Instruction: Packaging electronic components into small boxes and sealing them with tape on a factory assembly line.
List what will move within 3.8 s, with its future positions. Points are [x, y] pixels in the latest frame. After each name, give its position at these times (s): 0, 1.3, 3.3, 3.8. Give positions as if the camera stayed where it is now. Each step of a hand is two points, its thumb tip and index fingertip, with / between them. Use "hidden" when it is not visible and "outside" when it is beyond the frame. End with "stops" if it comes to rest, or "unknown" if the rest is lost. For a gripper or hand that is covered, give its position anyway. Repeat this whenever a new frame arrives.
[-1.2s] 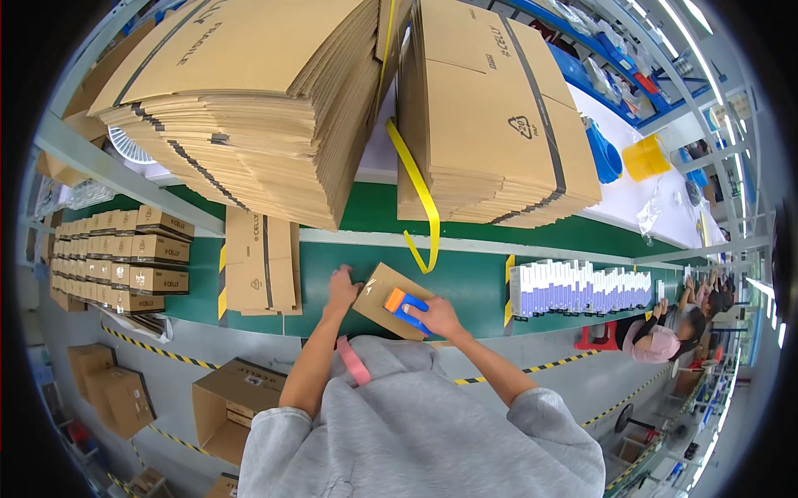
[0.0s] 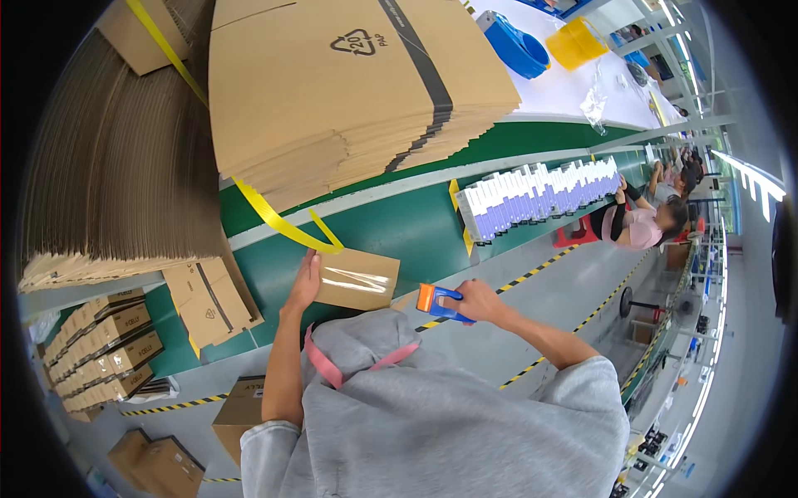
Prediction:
small brown cardboard box: [357, 280] [299, 289] [317, 292] [324, 286]
orange and blue tape dispenser: [444, 303] [378, 233] stops
bunch of white and purple product packs: [481, 213] [493, 203] [303, 301] [317, 285]
left hand: [316, 256]/[316, 247] [327, 305]/[322, 292] [283, 302]/[279, 291] [309, 302]/[288, 281]
right hand: [440, 300]/[461, 311] [457, 220]/[487, 201] [342, 299]/[334, 280] [338, 290]/[339, 281]

